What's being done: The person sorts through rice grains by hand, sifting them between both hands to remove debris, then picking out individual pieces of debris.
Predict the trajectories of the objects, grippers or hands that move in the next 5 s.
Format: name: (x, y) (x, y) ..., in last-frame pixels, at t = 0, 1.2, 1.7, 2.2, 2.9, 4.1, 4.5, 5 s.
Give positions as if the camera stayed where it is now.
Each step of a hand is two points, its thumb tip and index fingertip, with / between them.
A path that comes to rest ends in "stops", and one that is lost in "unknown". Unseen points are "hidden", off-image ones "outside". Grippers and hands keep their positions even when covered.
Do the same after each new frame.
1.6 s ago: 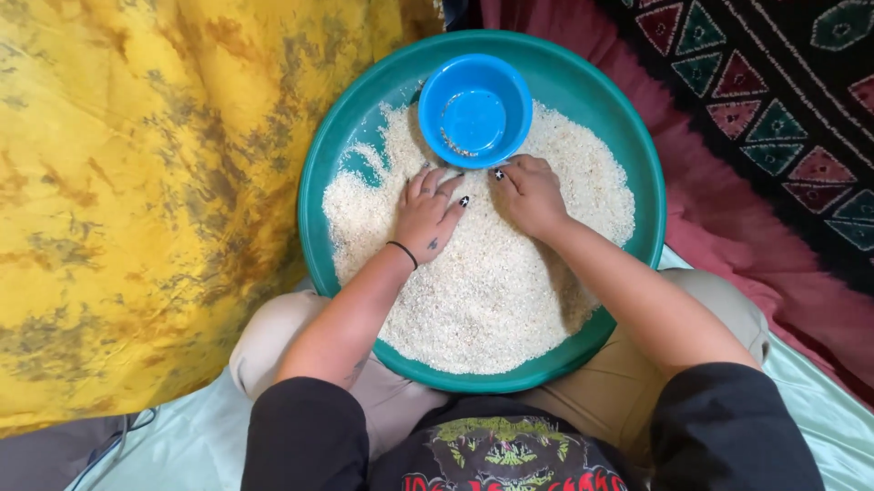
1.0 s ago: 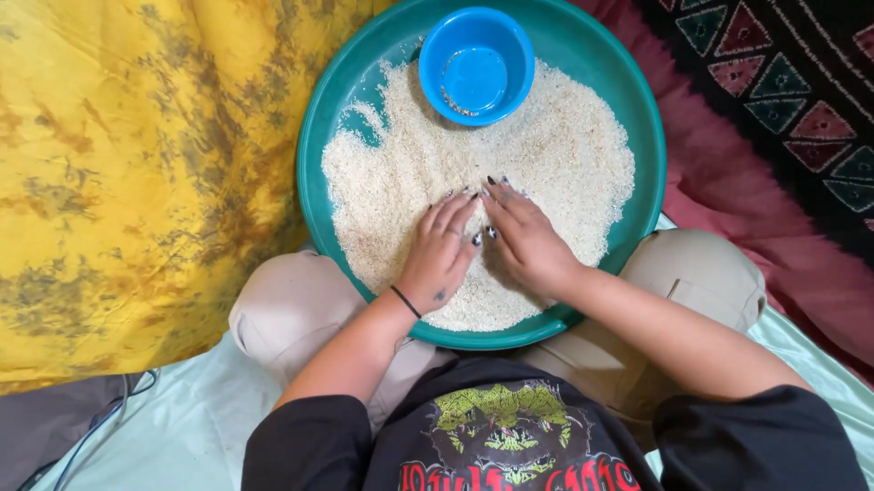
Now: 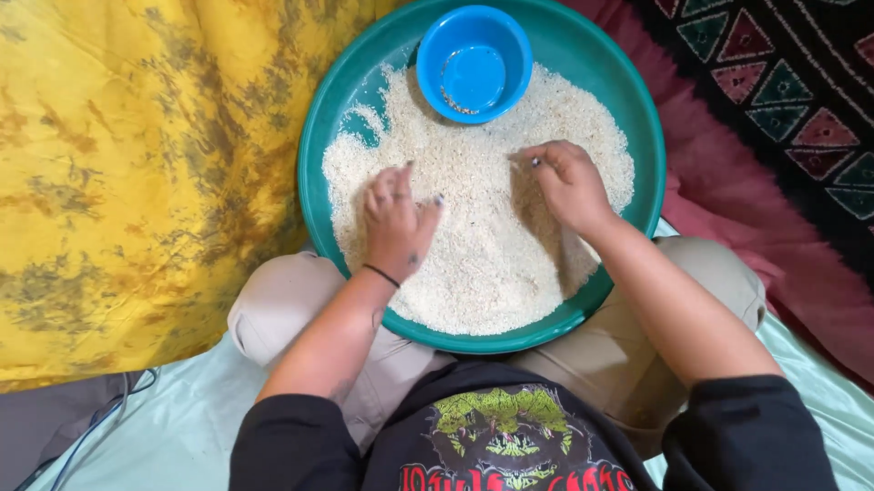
white rice grains: (478, 211) (479, 198) (469, 199) (472, 176) (495, 163) stops
left hand: (437, 192)/(412, 158) (460, 157)/(482, 164) (458, 164)/(476, 164) (462, 196)/(461, 168) (469, 155)/(477, 152) (482, 166)/(483, 176) (479, 157)/(485, 161) (491, 218)/(464, 172)
right hand: (538, 171)/(524, 161) (458, 302)/(436, 294) (481, 272)/(480, 257) (493, 207)/(482, 175) (547, 170)/(506, 140) (504, 186)/(516, 183) (522, 154)/(489, 165) (534, 154)/(518, 135)

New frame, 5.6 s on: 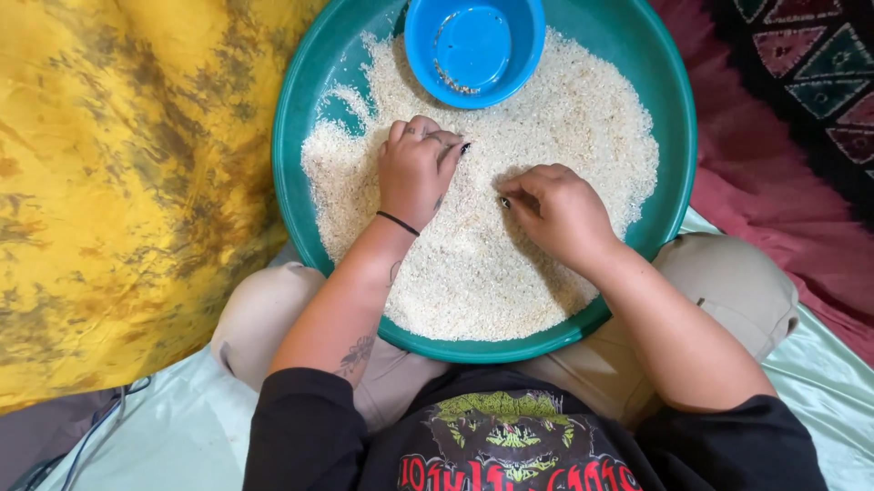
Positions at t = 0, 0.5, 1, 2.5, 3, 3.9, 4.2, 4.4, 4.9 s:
white rice grains: (478, 205) (478, 205) (478, 205) (478, 205) (478, 205) (470, 193) (454, 203) (455, 198) (453, 193)
left hand: (458, 147)/(456, 147) (485, 167)/(488, 182) (475, 167)/(480, 172) (446, 182)/(444, 181) (452, 186)/(450, 189) (453, 178)/(468, 171) (464, 214)/(462, 203) (465, 203)/(460, 196) (468, 195)/(466, 196)
right hand: (513, 203)/(508, 195) (539, 155)/(491, 162) (535, 158)/(487, 172) (526, 187)/(506, 168) (514, 193)/(504, 177) (532, 178)/(499, 180) (524, 215)/(523, 200) (519, 214)/(522, 201) (518, 196)/(516, 191)

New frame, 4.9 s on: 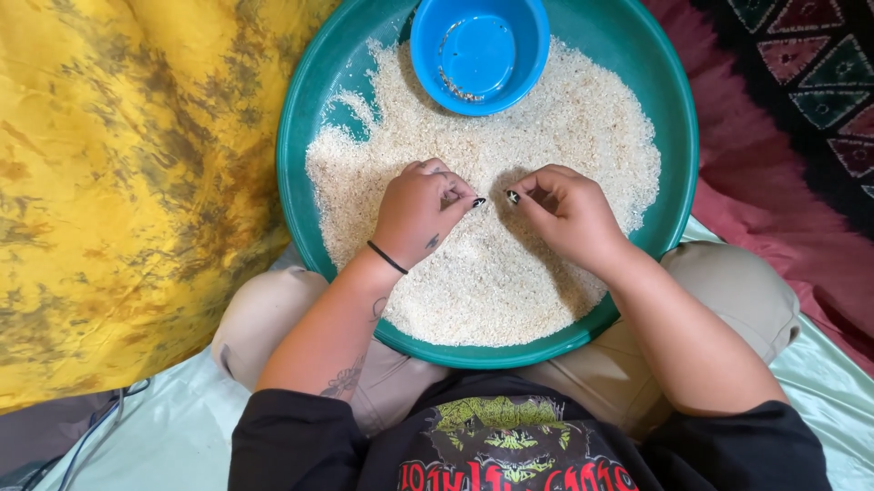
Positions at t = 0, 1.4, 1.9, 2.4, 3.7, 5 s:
white rice grains: (455, 199) (451, 182) (482, 222) (482, 222) (482, 222) (485, 198)
left hand: (470, 201)/(467, 202) (460, 181)/(458, 183) (478, 184)/(476, 193) (480, 183)/(489, 184) (474, 185)/(476, 186) (473, 181)/(488, 189)
right hand: (519, 203)/(517, 198) (525, 205)/(517, 190) (511, 194)/(496, 180) (548, 157)/(488, 184) (530, 176)/(490, 175) (548, 158)/(491, 174)

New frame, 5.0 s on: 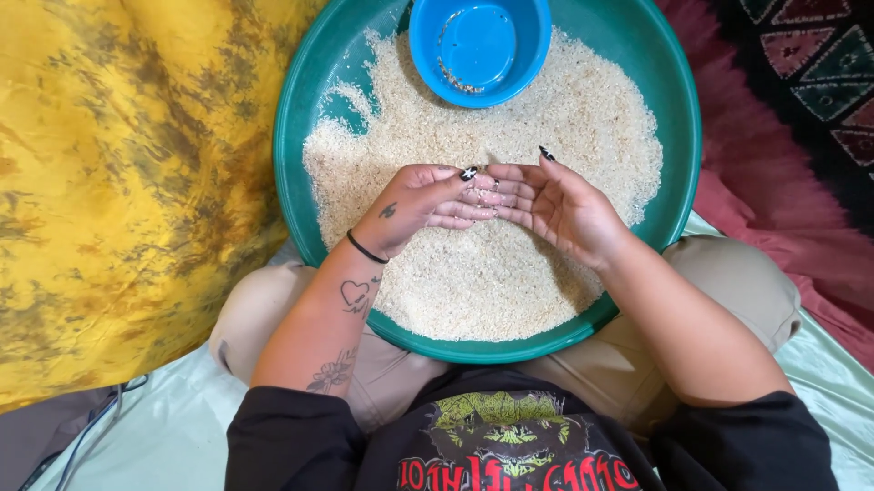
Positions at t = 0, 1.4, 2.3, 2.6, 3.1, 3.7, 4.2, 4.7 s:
white rice grains: (481, 195) (513, 192) (518, 199) (479, 226) stops
left hand: (470, 179)/(486, 187) (465, 168)/(481, 179) (494, 193)/(495, 199) (485, 184)/(488, 187) (491, 191)/(497, 189) (497, 197)/(490, 157) (497, 211)/(496, 206) (503, 198)/(495, 195)
right hand: (545, 154)/(489, 172) (541, 191)/(493, 152) (557, 191)/(497, 164) (520, 210)/(499, 193) (530, 186)/(492, 187) (549, 170)/(497, 169) (538, 182)/(494, 164) (540, 180)/(508, 157)

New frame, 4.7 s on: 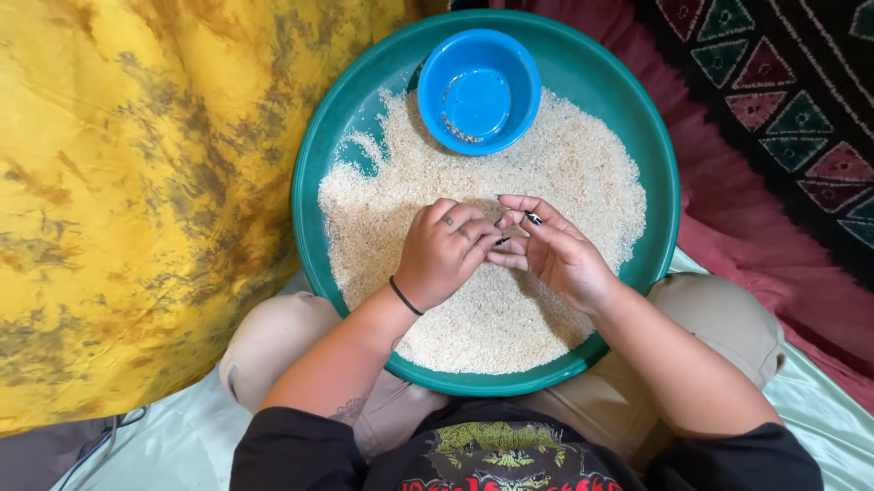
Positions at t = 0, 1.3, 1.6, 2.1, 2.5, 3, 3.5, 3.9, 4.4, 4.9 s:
white rice grains: (485, 267) (485, 267) (471, 229) (480, 218) (456, 213) (453, 232) stops
left hand: (499, 233)/(492, 231) (486, 255)/(453, 203) (475, 256)/(480, 211) (458, 226)/(462, 205) (456, 207)/(484, 199) (459, 212)/(478, 218) (470, 207)/(487, 208) (471, 216)/(487, 210) (444, 211)/(429, 192) (458, 203)/(455, 203)
right hand: (533, 219)/(503, 198) (522, 232)/(522, 204) (505, 261)/(497, 226) (541, 233)/(513, 205) (534, 236)/(508, 219) (473, 240)/(468, 228) (521, 211)/(509, 215) (524, 209)/(498, 205) (527, 238)/(524, 231) (593, 124)/(528, 115)

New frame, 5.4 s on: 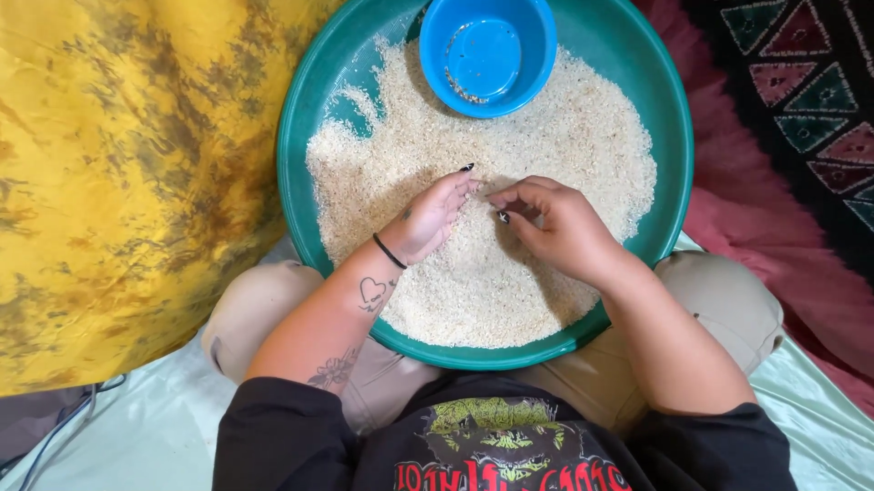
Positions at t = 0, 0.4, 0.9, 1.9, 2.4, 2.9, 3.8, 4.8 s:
white rice grains: (478, 218) (478, 218) (478, 218) (478, 218) (377, 311) (435, 285) (478, 253) (472, 257)
left hand: (462, 166)/(480, 179) (459, 161)/(497, 182) (455, 159)/(501, 187) (397, 195)/(386, 205) (375, 252)/(392, 237) (406, 211)/(457, 212) (437, 214)/(493, 218) (434, 215)/(495, 214)
right hand: (508, 223)/(497, 209) (462, 243)/(467, 228) (461, 234)/(466, 233) (556, 61)/(508, 65) (498, 250)/(483, 226) (499, 244)/(483, 226) (481, 265)/(479, 256) (490, 254)/(492, 250)

